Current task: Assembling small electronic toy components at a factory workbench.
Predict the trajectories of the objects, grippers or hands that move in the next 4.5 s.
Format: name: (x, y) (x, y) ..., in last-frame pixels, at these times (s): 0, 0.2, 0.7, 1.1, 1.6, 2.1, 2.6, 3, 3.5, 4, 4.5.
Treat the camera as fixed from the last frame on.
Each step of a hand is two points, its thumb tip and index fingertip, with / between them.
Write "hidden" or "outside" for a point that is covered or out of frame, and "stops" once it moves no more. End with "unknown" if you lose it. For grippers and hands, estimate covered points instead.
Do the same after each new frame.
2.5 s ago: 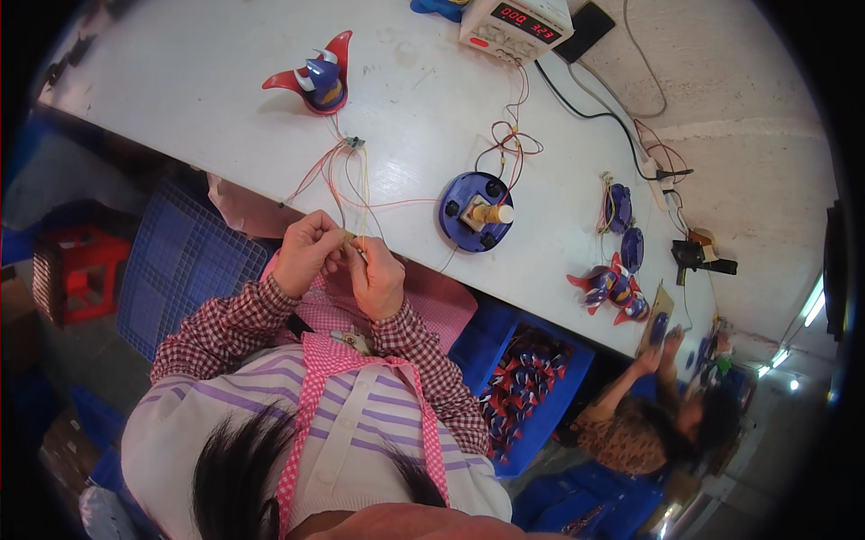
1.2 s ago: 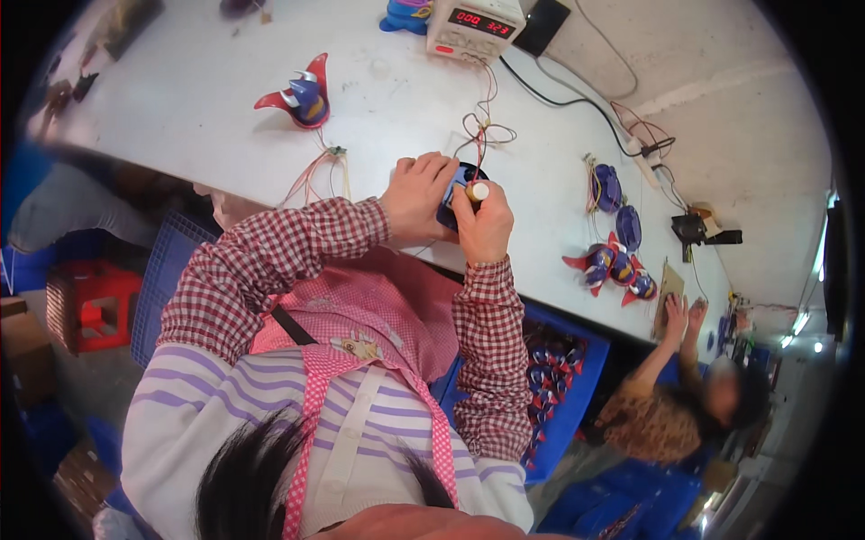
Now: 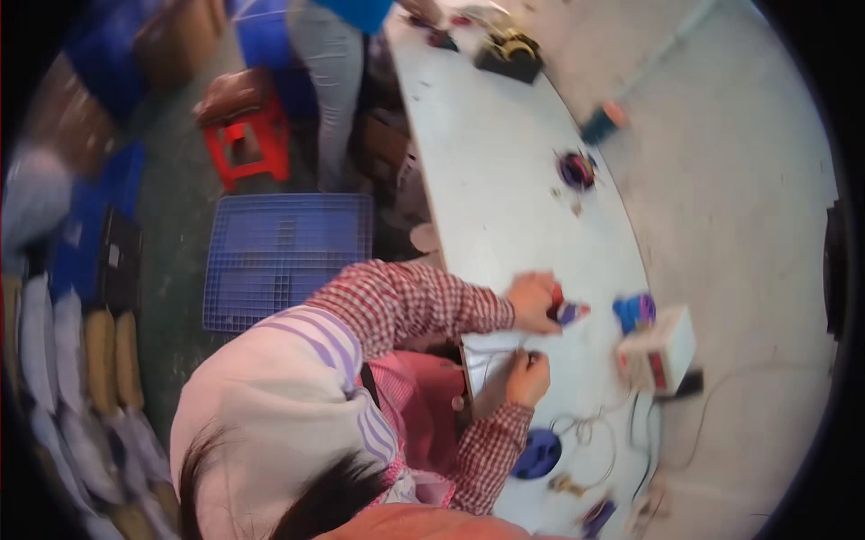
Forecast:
purple toy figure with red cape: (564, 309) (571, 310) (571, 418) (559, 441) (572, 395) (508, 152) (515, 113) stops
round blue toy base: (535, 454) (535, 454) (535, 454) (541, 463) (553, 423) (503, 180) (524, 126) stops
small circuit boards with wire bundle: (497, 362) (504, 366) (519, 424) (501, 444) (507, 407) (486, 203) hidden hidden hidden hidden (519, 155)
purple toy figure with red cape: (561, 531) (561, 531) (561, 531) (561, 531) (561, 531) (561, 531) (561, 531) (561, 531) (558, 531) (535, 523) (533, 519)
round blue toy base: (599, 516) (599, 516) (599, 516) (599, 516) (599, 516) (599, 516) (599, 516) (599, 516) (599, 516) (614, 488) (610, 476)
left hand: (555, 325)/(550, 299) (561, 333)/(555, 314) (548, 431)/(557, 424) (541, 446)/(547, 429) (559, 406)/(562, 394) (518, 166)/(498, 152) (501, 175)/(497, 153) (503, 449)/(518, 449) (533, 538)/(568, 533) (508, 530)/(543, 527) (519, 530)/(543, 522)
right hand: (523, 348)/(528, 355) (539, 362)/(544, 356) (563, 448)/(569, 446) (554, 456)/(563, 460) (572, 416)/(582, 413) (520, 418)/(530, 417) (512, 411)/(522, 410) (508, 461)/(527, 464) outside (613, 493)/(622, 490) (608, 482)/(607, 491)

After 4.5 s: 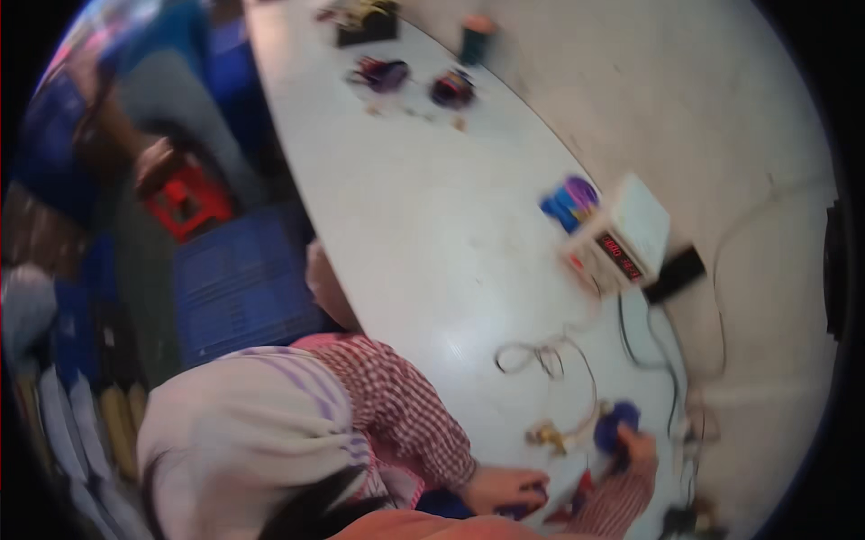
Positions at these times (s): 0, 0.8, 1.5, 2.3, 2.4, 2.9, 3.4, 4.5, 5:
wired battery test plug: (547, 436) (547, 436) (547, 436) (547, 436) (547, 436) (564, 439) (570, 441) (501, 427) (492, 425)
purple toy figure with red cape: (520, 502) (479, 424) (428, 320) (456, 253) (452, 249) (450, 256) (441, 232) (434, 248) (434, 248)
round blue toy base: (616, 428) (658, 469) (495, 463) (501, 435) (497, 431) (497, 431) (497, 431) (492, 412) (491, 411)
small circuit boards with wire bundle: hidden hidden (343, 391) (377, 359) stops
left hand: (508, 517)/(538, 503) (470, 537)/(491, 535) (440, 319)/(452, 312) (492, 247)/(494, 228) (496, 235)/(489, 227) (479, 231)/(471, 219) (466, 192)/(452, 175) (498, 379)/(508, 375) (496, 379)/(508, 375)
right hand: (623, 433)/(627, 443) (677, 469)/(679, 467) (484, 453)/(508, 455) (484, 438)/(508, 435) (514, 452)/(544, 452) (553, 435)/(568, 435) (572, 435)/(578, 437) (493, 428)/(511, 424) (484, 424)/(499, 420)

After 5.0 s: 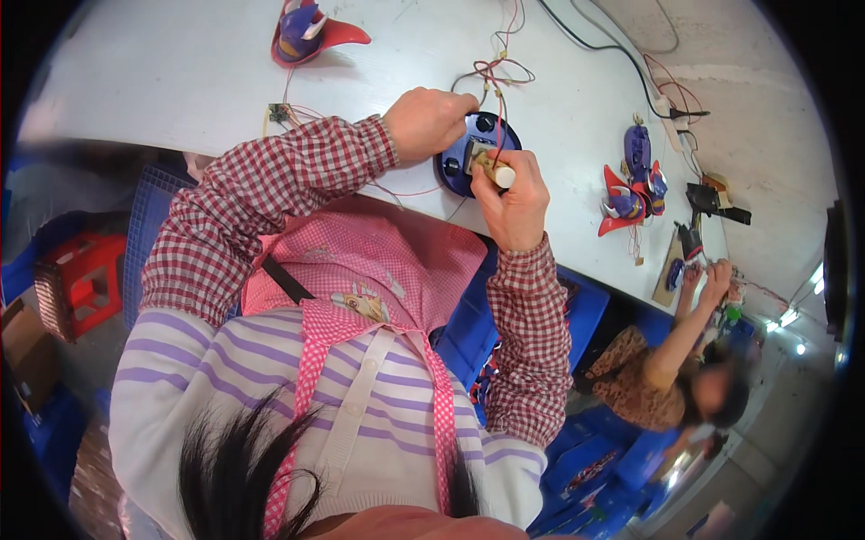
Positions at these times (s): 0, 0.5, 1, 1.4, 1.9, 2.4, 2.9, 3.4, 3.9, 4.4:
small circuit boards with wire bundle: (289, 116) (289, 116) (310, 143) (320, 150) (315, 151) (322, 152) (349, 162) (345, 158) (346, 152) (347, 160)
left hand: (459, 120)/(468, 110) (424, 120)/(438, 104) (289, 111)/(294, 79) (368, 192)/(359, 187) (373, 171)/(380, 191) (372, 185)/(374, 187) (310, 132)/(321, 106) (298, 144)/(308, 129) (303, 135)/(311, 117) (271, 175)/(268, 149)
right hand: (481, 169)/(494, 157) (490, 166)/(507, 152) (363, 210)/(355, 188) (386, 185)/(370, 158) (389, 173)/(376, 154) (392, 183)/(389, 151) (403, 181)/(402, 162) stops

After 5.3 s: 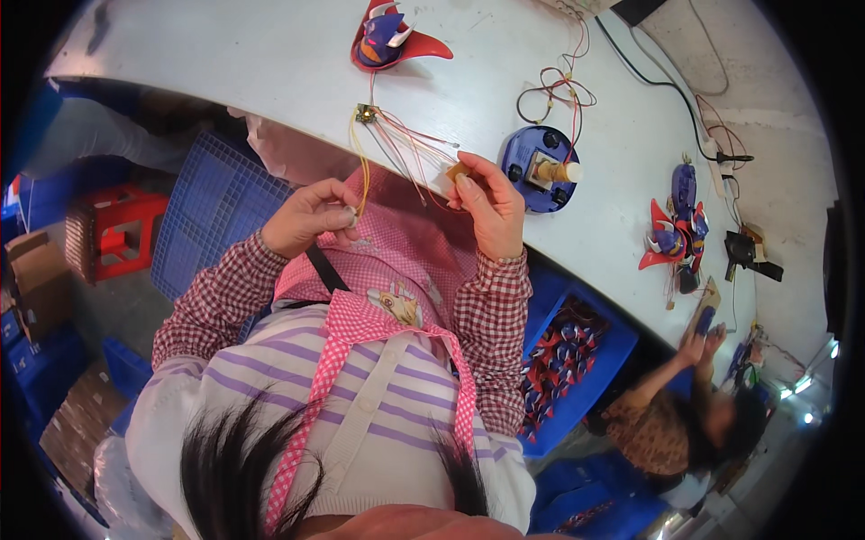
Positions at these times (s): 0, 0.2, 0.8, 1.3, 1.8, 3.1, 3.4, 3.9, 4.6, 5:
small circuit boards with wire bundle: (407, 143) (408, 143) (406, 142) (394, 140) (392, 143) (390, 148) (393, 150) (396, 154) (424, 139) (387, 124)
left hand: (349, 216)/(358, 201) (378, 205)/(383, 191) (415, 193)/(423, 182) (432, 181)/(430, 187) (432, 182)/(425, 190) (418, 200)/(417, 206) (422, 208)/(419, 214) (419, 210)/(417, 215) (442, 133)/(424, 135) (528, 207)/(547, 140)

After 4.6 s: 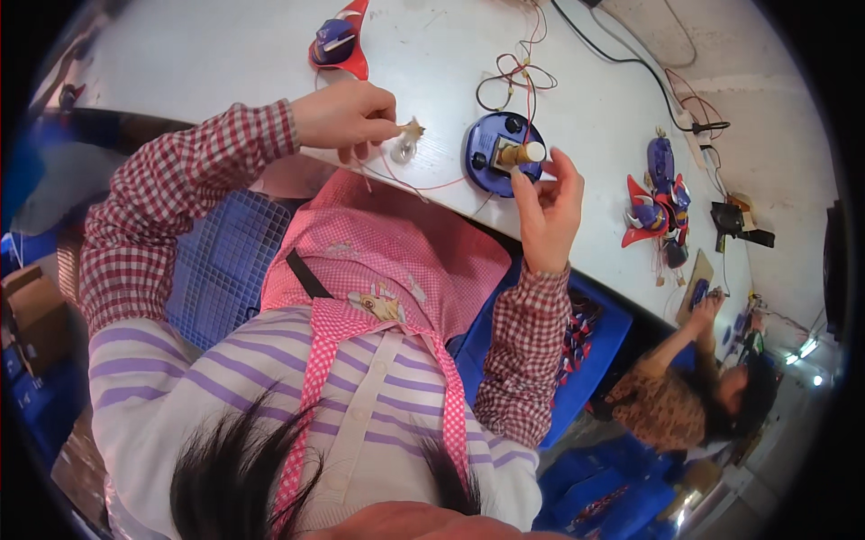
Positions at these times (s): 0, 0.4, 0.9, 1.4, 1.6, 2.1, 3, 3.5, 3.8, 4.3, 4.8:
wired battery test plug: (519, 154) (528, 154) (557, 169) (568, 158) stops
purple toy figure with red cape: (338, 42) (338, 42) (338, 42) (338, 42) (338, 42) (338, 42) (343, 37) (433, 64) (518, 133) (436, 96) outside
round blue toy base: (504, 154) (507, 156) (513, 156) (504, 157) (504, 157) (504, 157) (504, 157) (504, 157) (497, 172) (438, 137) (206, 6)
small circuit boards with wire bundle: (388, 139) (350, 128) (350, 128) (331, 123) (353, 131) (344, 128) (388, 142) (448, 149) (443, 188) (390, 168) (230, 23)
left hand: (402, 130)/(385, 135) (499, 195)/(509, 126) (513, 190)/(513, 111) (407, 133)/(408, 112) (407, 138)/(411, 124) (402, 153)/(405, 133) (352, 55)/(343, 16) (434, 72)/(447, 58) (508, 169)/(506, 116) (435, 123)/(431, 83) outside/(178, 1)
right hand: (522, 179)/(537, 165) (509, 157)/(524, 145) (546, 160)/(562, 152) (566, 152)/(580, 150) (437, 172)/(442, 157) (415, 171)/(417, 160) (320, 114)/(328, 91) (483, 129)/(497, 127) (530, 164)/(545, 162) (474, 114)/(490, 96) (428, 146)/(436, 140)

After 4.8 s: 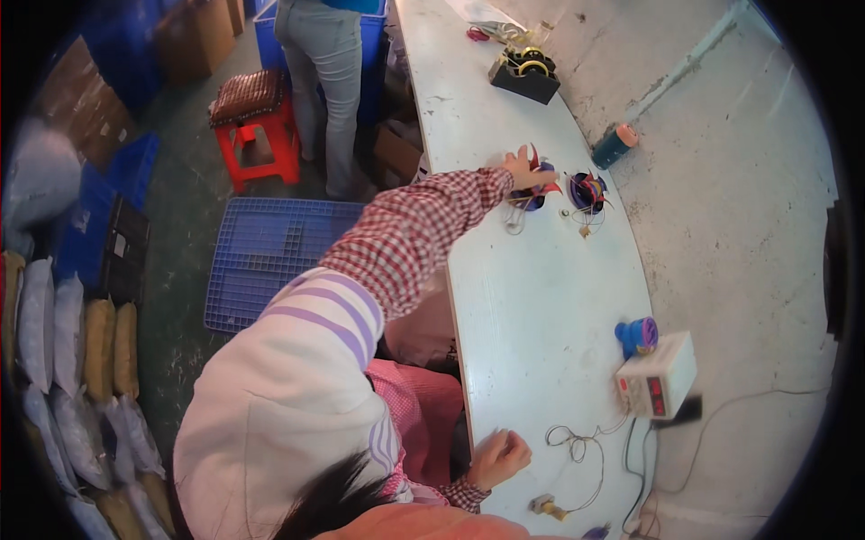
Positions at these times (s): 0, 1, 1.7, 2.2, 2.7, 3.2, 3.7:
round blue toy base: (527, 196) (539, 180) stops
purple toy figure with red cape: outside outside outside outside (615, 522) outside outside
round blue toy base: (594, 537) (594, 537) (594, 537) (598, 469) (599, 478) (610, 484) (610, 484)
round blue toy base: hidden hidden (571, 514) (571, 514) (571, 514) (578, 511) (597, 525)
left hand: (552, 188)/(523, 158) (437, 528)/(451, 531) outside (612, 456)/(623, 452) (605, 474)/(619, 468) (583, 497)/(580, 488) (619, 512)/(623, 503)
right hand: (502, 435)/(507, 435) (488, 536)/(498, 537) outside (578, 538)/(583, 536) (580, 509)/(605, 506) (586, 535)/(609, 531) outside

